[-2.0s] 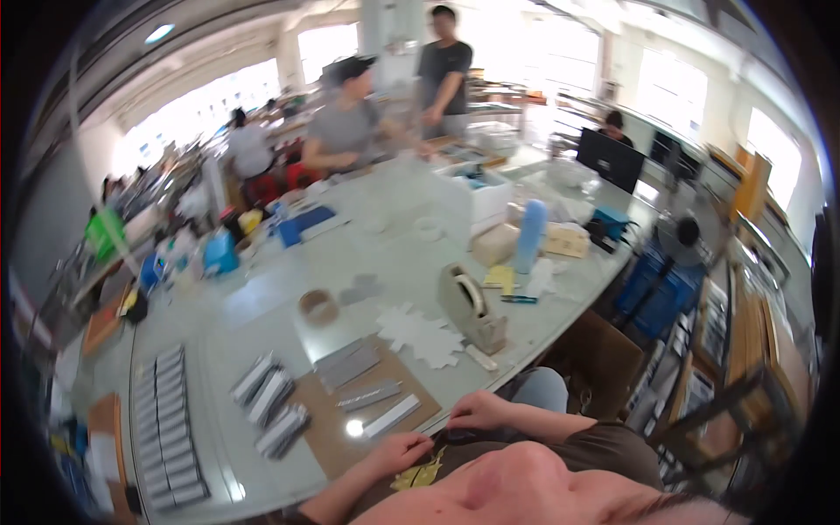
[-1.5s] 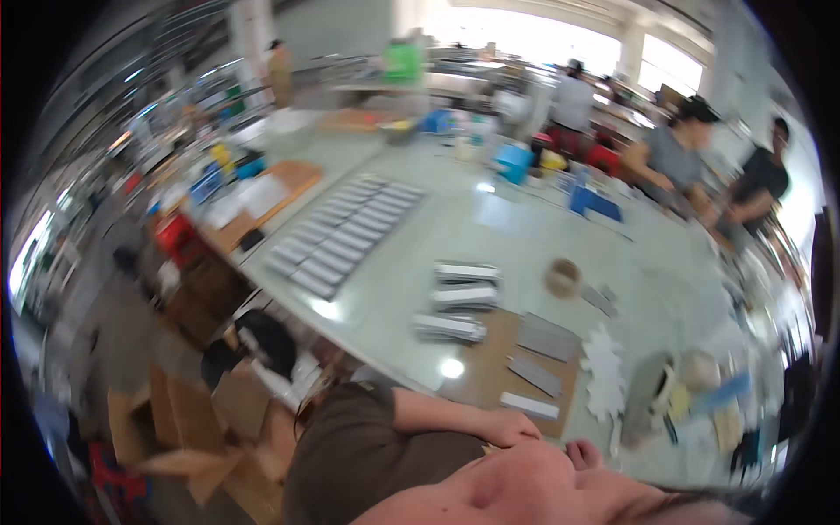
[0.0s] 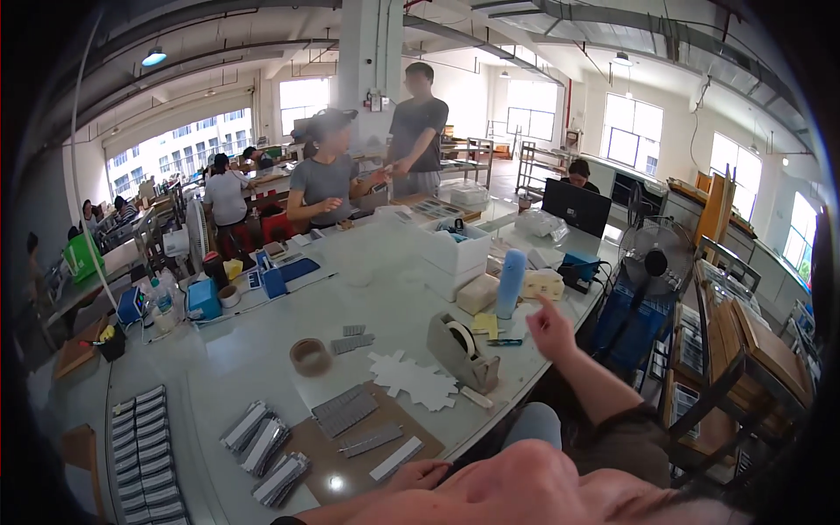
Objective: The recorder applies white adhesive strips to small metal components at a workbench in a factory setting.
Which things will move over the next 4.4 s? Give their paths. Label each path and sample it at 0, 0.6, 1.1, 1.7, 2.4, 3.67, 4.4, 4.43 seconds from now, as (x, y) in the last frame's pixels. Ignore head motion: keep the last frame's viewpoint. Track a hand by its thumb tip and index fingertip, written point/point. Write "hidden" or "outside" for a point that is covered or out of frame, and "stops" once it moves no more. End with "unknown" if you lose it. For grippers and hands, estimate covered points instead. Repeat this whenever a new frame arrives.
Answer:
left hand: (444, 470)/(449, 465) (442, 471)/(450, 467) (442, 474)/(450, 469) (443, 472)/(449, 468) (442, 472)/(450, 468) (430, 470)/(436, 467) stops
right hand: (527, 321)/(533, 297) (595, 221)/(606, 190) (603, 221)/(611, 192) (603, 230)/(611, 201) (606, 231)/(613, 204) (652, 268)/(659, 239) (636, 275)/(638, 273) (646, 281)/(650, 280)

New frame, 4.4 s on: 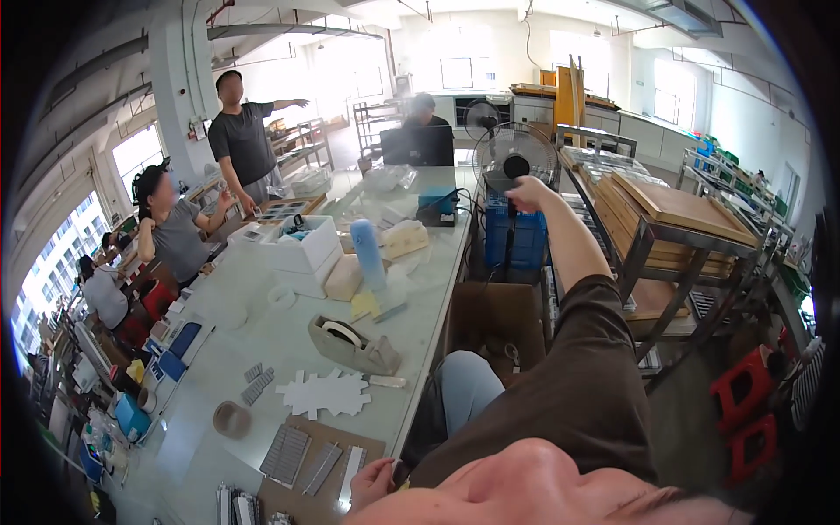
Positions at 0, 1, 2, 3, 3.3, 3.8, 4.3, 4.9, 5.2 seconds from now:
right hand: (504, 192)/(509, 189) (561, 195)/(580, 185) (574, 199)/(578, 192) (564, 203)/(567, 203) (554, 198)/(557, 194) (395, 465)/(372, 456) (407, 447)/(407, 449) (395, 436)/(402, 438) (395, 432)/(399, 428)

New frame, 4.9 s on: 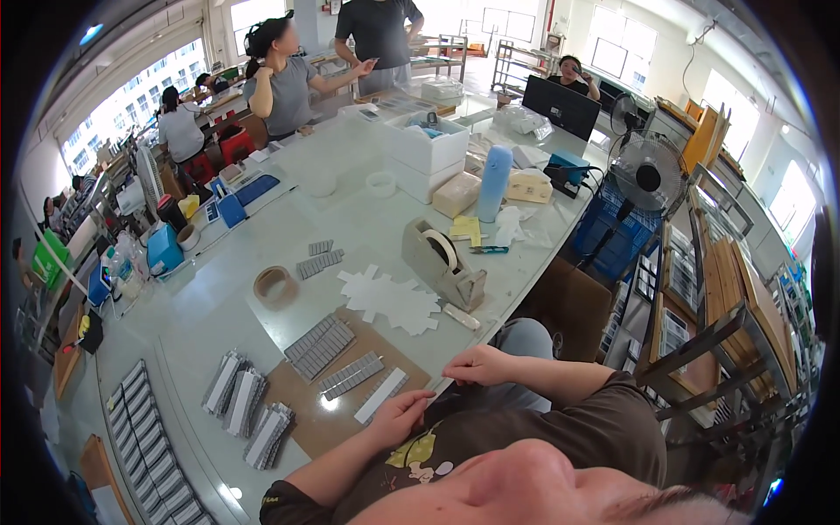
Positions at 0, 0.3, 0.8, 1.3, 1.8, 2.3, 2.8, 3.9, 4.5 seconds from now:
left hand: (424, 402)/(435, 396) (423, 402)/(435, 395) (422, 400)/(433, 393) (422, 401)/(433, 393) (419, 401)/(429, 393) (419, 400)/(430, 393) (421, 400)/(428, 386) (427, 400)/(433, 397) (412, 403)/(408, 393)
right hand: (447, 376)/(448, 380) (448, 372)/(451, 368) (447, 362)/(448, 365) (445, 362)/(448, 363) (444, 362)/(446, 361) (445, 363)/(448, 361) (444, 359)/(446, 358) (450, 357)/(452, 356) (446, 363)/(449, 361)

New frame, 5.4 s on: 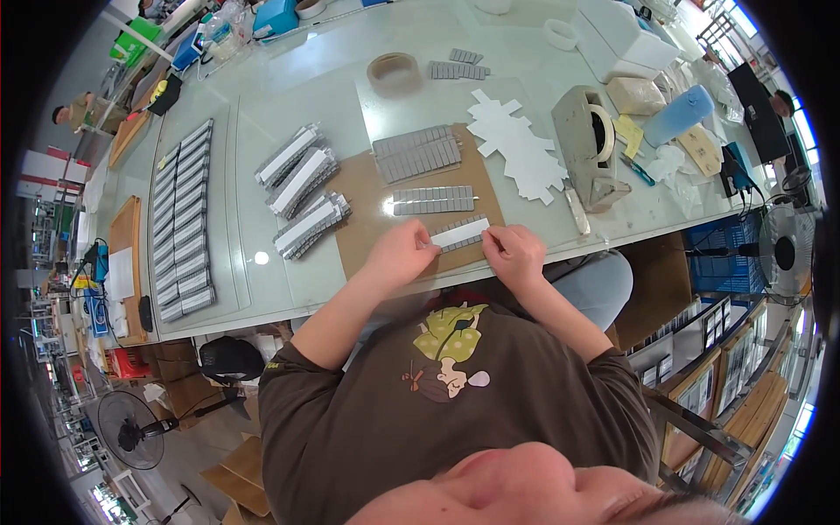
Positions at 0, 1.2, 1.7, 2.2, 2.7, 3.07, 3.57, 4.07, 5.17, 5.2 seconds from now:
grey segmented metal strip with white adhesive backing: (459, 235) (452, 237) (453, 232) (449, 240) (398, 283) (307, 225) stops
grey segmented metal strip: (433, 199) (433, 199) (433, 199) (433, 199) (433, 199) (432, 200) (430, 200) (464, 236) stops
left hand: (436, 250)/(422, 246) (415, 259)/(403, 257) (429, 291)/(426, 253) (421, 293)/(415, 264) (381, 301)/(391, 307) (284, 235)/(289, 242) (370, 260)/(357, 249) (445, 284)/(440, 255) (454, 286)/(447, 261) (454, 286)/(447, 261)
right hand: (488, 235)/(491, 237) (487, 253)/(490, 231) (452, 272)/(447, 244) (493, 253)/(501, 227) (440, 285)/(430, 263) (457, 213)/(453, 190) (453, 215)/(445, 192) (495, 258)/(501, 232) (462, 272)/(458, 255) (462, 272)/(458, 255)

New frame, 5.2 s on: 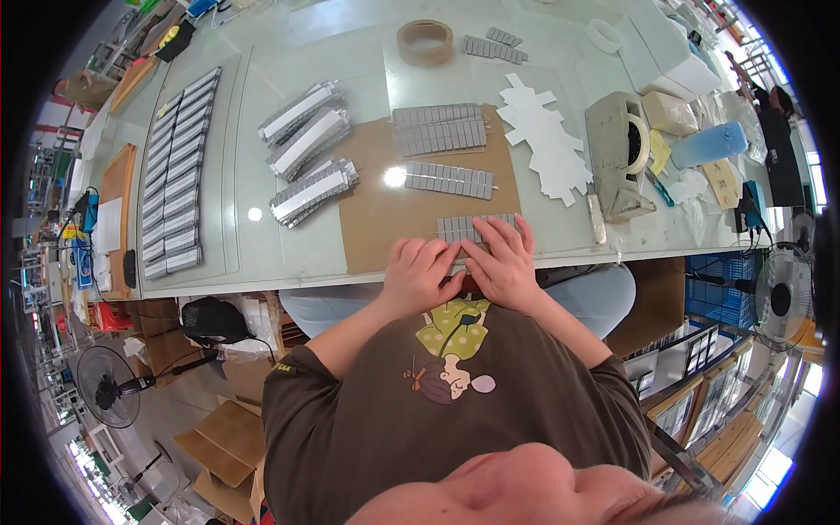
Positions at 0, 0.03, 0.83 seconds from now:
right hand: (469, 262)/(467, 243) (469, 262)/(467, 243) (553, 241)/(567, 220)

